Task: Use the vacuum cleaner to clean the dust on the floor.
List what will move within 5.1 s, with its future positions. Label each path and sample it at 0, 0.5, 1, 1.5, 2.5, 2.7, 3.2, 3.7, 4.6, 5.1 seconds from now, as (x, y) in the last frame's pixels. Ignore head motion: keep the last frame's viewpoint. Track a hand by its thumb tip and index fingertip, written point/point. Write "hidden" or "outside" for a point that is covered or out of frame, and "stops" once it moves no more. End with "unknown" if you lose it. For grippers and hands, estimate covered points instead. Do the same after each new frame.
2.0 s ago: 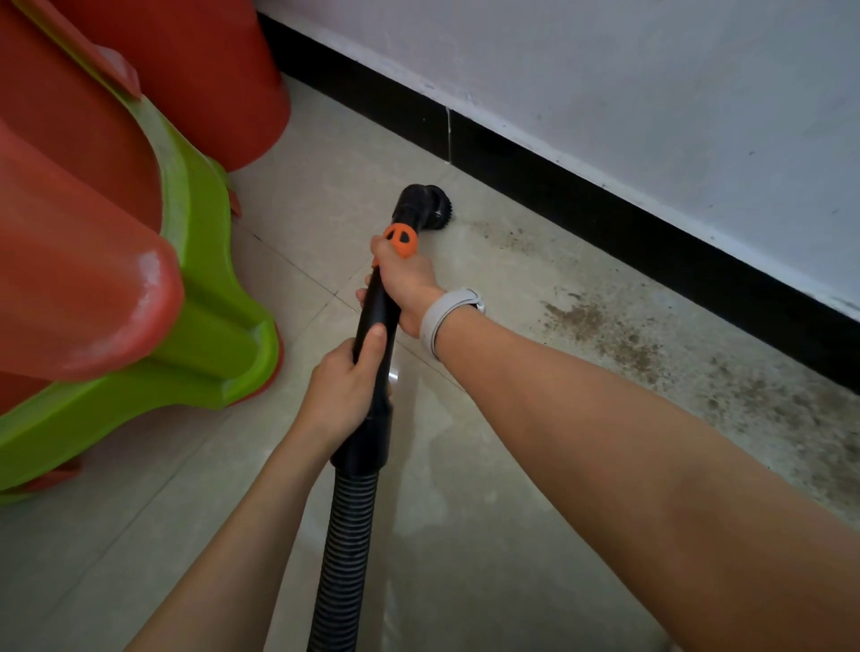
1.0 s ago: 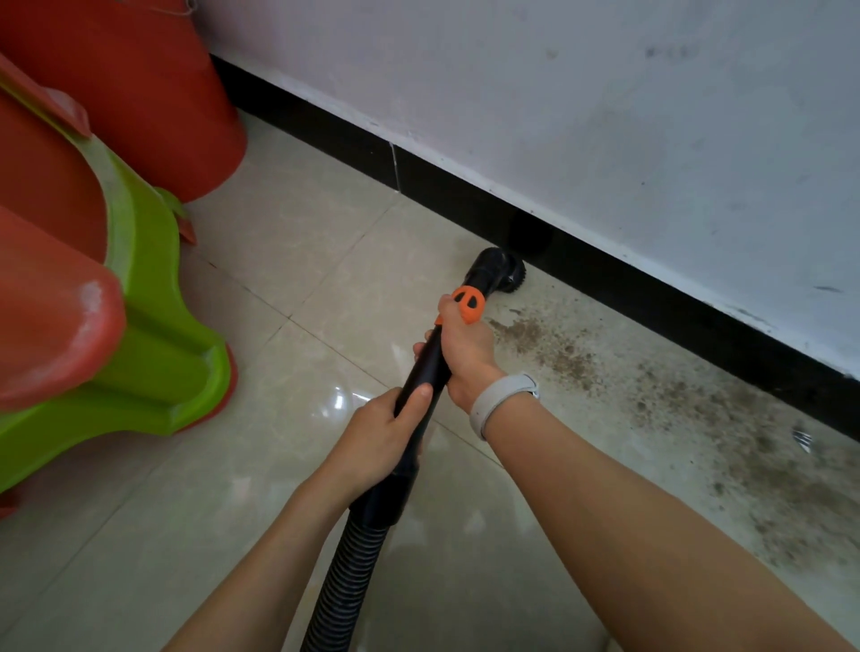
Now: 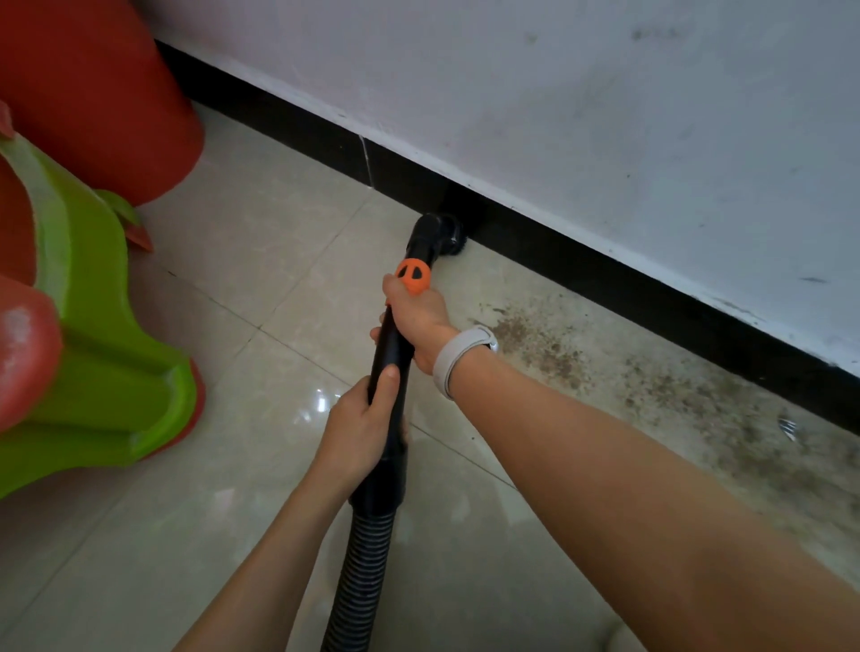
black vacuum wand with orange collar, brush nozzle and hose: (394, 351) (484, 415) (565, 440) (622, 471) (648, 482) (548, 460) (378, 469) (370, 502) (448, 442) (516, 465)
left hand: (391, 363)/(400, 402) (478, 434)/(467, 464) (561, 463)/(532, 490) (615, 497)/(576, 517) (655, 512)/(607, 532) (544, 489)/(518, 521) (368, 497)/(362, 537) (369, 523)/(356, 569) (446, 462)/(436, 503) (516, 492)/(493, 526)
right hand: (382, 281)/(385, 301) (496, 342)/(494, 361) (590, 370)/(582, 391) (644, 404)/(639, 423) (671, 408)/(663, 430) (563, 381)/(566, 403) (386, 386)/(388, 408) (383, 411)/(384, 438) (457, 361)/(457, 389) (533, 388)/(530, 415)

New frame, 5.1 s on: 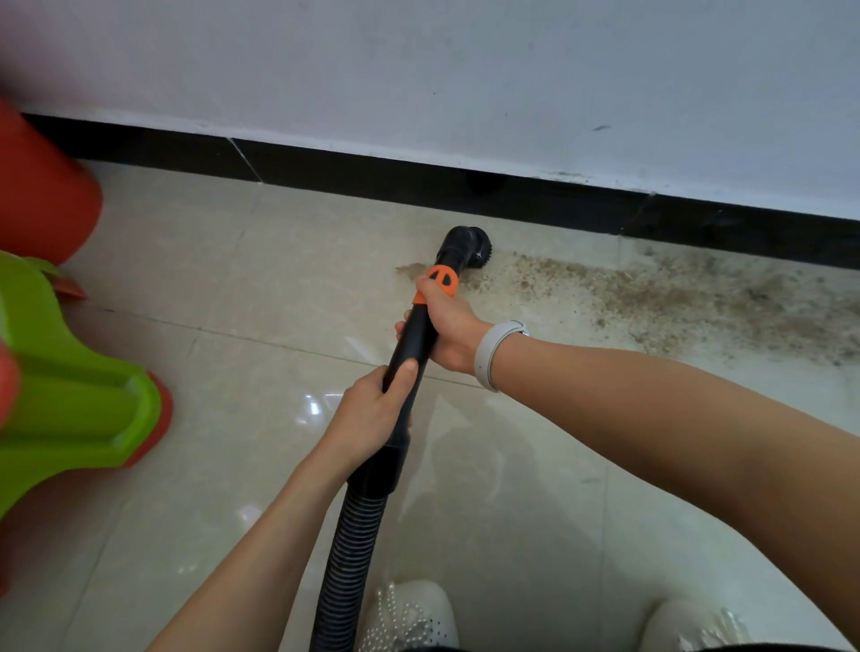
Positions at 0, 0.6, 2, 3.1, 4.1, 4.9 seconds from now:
black vacuum wand with orange collar, brush nozzle and hose: (414, 344) (497, 350) (325, 378) (443, 381) (508, 348) (334, 421)
left hand: (413, 359)/(410, 394) (497, 362)/(484, 400) (320, 398)/(325, 442) (437, 403)/(428, 443) (507, 361)/(491, 395) (330, 444)/(333, 486)
right hand: (412, 283)/(415, 304) (504, 290)/(505, 310) (311, 317)/(321, 338) (441, 318)/(444, 341) (512, 286)/(509, 308) (323, 358)/(334, 367)

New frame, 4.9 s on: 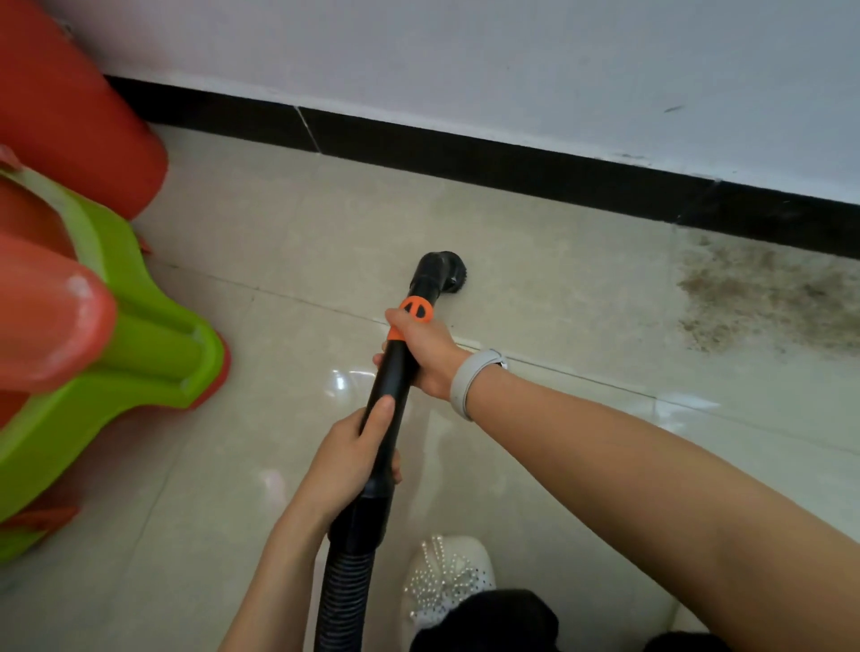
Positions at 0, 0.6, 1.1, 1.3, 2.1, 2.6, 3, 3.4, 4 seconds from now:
black vacuum wand with orange collar, brush nozzle and hose: (394, 378) (382, 468) (484, 404) (431, 422) (343, 481) (385, 494) (276, 567) (351, 565) (435, 423)
left hand: (392, 397)/(393, 436) (342, 427)/(342, 445) (389, 415)/(363, 373) (374, 389)/(369, 382) (364, 468)/(357, 490) (409, 483)/(399, 507) (302, 541)/(291, 586) (382, 546)/(362, 580) (466, 410)/(449, 439)
right hand: (384, 319)/(393, 329) (389, 365)/(391, 380) (491, 308)/(495, 325) (440, 322)/(443, 337) (363, 368)/(369, 383) (429, 377)/(431, 395) (307, 427)/(309, 446) (401, 430)/(402, 452) (480, 329)/(477, 348)

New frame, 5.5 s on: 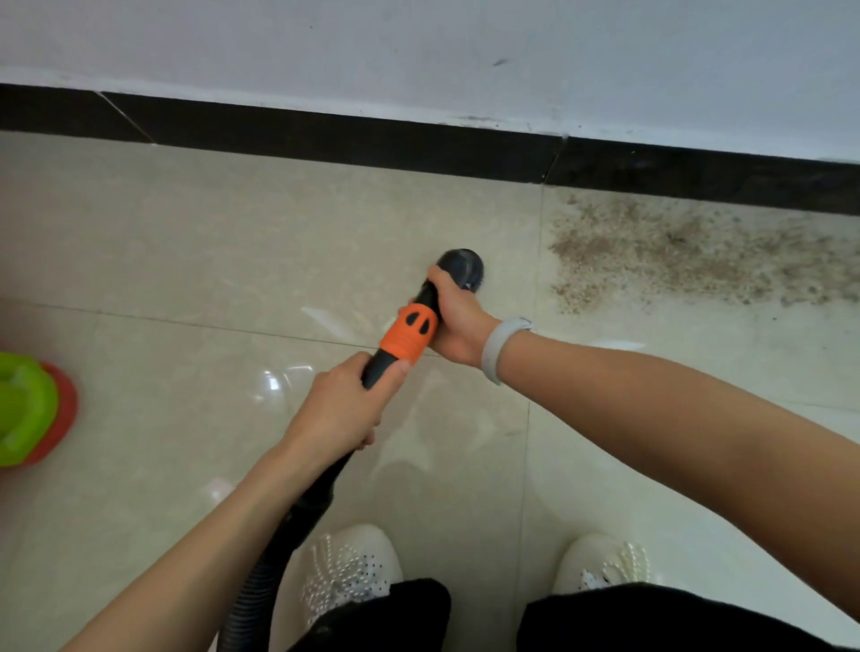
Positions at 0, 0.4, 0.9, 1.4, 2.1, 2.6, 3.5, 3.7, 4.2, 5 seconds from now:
black vacuum wand with orange collar, brush nozzle and hose: (378, 370) (373, 376) (343, 487) (356, 447) (395, 410) (446, 398) (475, 388) (464, 377) (467, 350) (481, 296)
left hand: (404, 361)/(383, 388) (401, 367)/(384, 394) (385, 501)/(348, 507) (391, 456)/(368, 471) (429, 410)/(405, 429) (481, 400)/(450, 416) (513, 385)/(473, 401) (501, 371)/(462, 393) (466, 374)/(446, 394) (489, 312)/(457, 324)
right hand: (422, 273)/(422, 294) (415, 281)/(416, 301) (450, 405)/(440, 416) (460, 376)/(448, 387) (491, 331)/(478, 345) (539, 324)/(526, 336) (531, 314)/(524, 330) (497, 318)/(505, 329) (489, 272)/(498, 284) (494, 241)/(500, 246)

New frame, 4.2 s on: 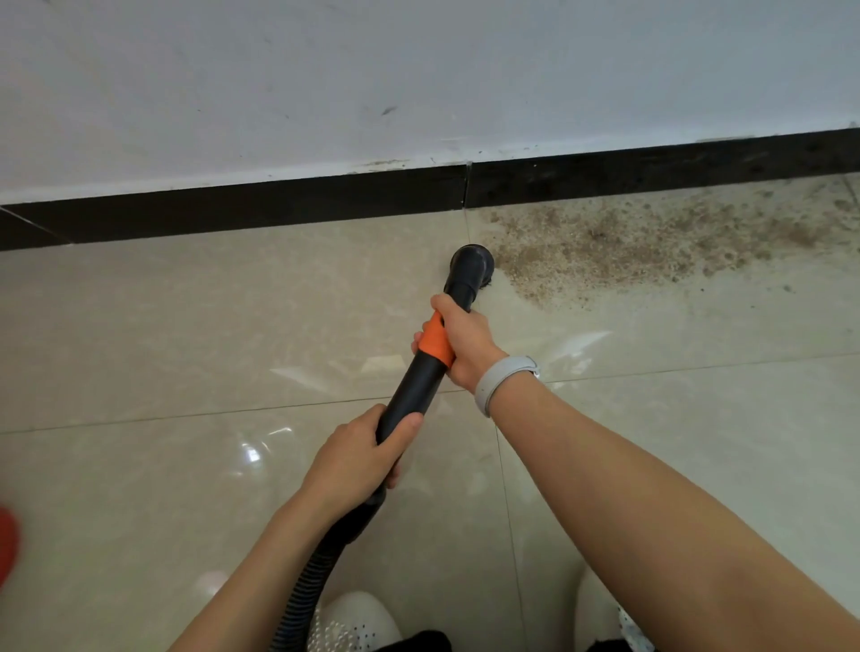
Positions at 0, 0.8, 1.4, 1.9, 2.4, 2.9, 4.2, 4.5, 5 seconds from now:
black vacuum wand with orange collar, brush nozzle and hose: (417, 386) (422, 329) (523, 296) (508, 275) (545, 275) (681, 260) (608, 334) (545, 336) (568, 409)
left hand: (418, 412)/(403, 436) (429, 344)/(403, 362) (536, 307)/(490, 319) (517, 288)/(487, 311) (561, 286)/(537, 307) (731, 262)/(695, 289) (644, 356)/(610, 403) (574, 357)/(563, 412) (599, 433)/(585, 491)
right hand: (423, 305)/(434, 314) (423, 273)/(432, 275) (525, 249)/(532, 255) (506, 234)/(512, 238) (540, 225)/(543, 243) (653, 211)/(642, 233) (580, 272)/(568, 285) (509, 275)/(505, 291) (535, 340)/(524, 355)

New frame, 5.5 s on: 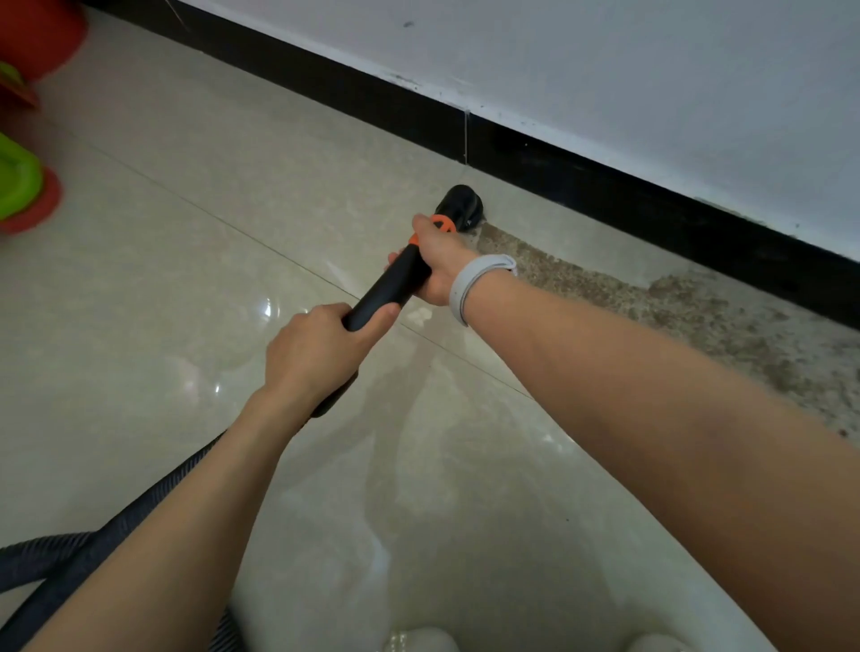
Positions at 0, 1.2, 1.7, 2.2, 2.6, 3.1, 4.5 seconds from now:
black vacuum wand with orange collar, brush nozzle and hose: (394, 285) (405, 304) (423, 310) (349, 249) (349, 257) (402, 331) (546, 367)
left hand: (391, 298)/(359, 340) (399, 316)/(383, 365) (419, 315)/(408, 371) (341, 252)/(346, 297) (354, 277)/(343, 283) (401, 363)/(389, 357) (547, 398)/(525, 404)
right hand: (406, 221)/(408, 244) (414, 231)/(416, 262) (442, 232)/(445, 267) (351, 193)/(362, 209) (357, 191)/(379, 209) (419, 263)/(426, 278) (578, 301)/(575, 317)

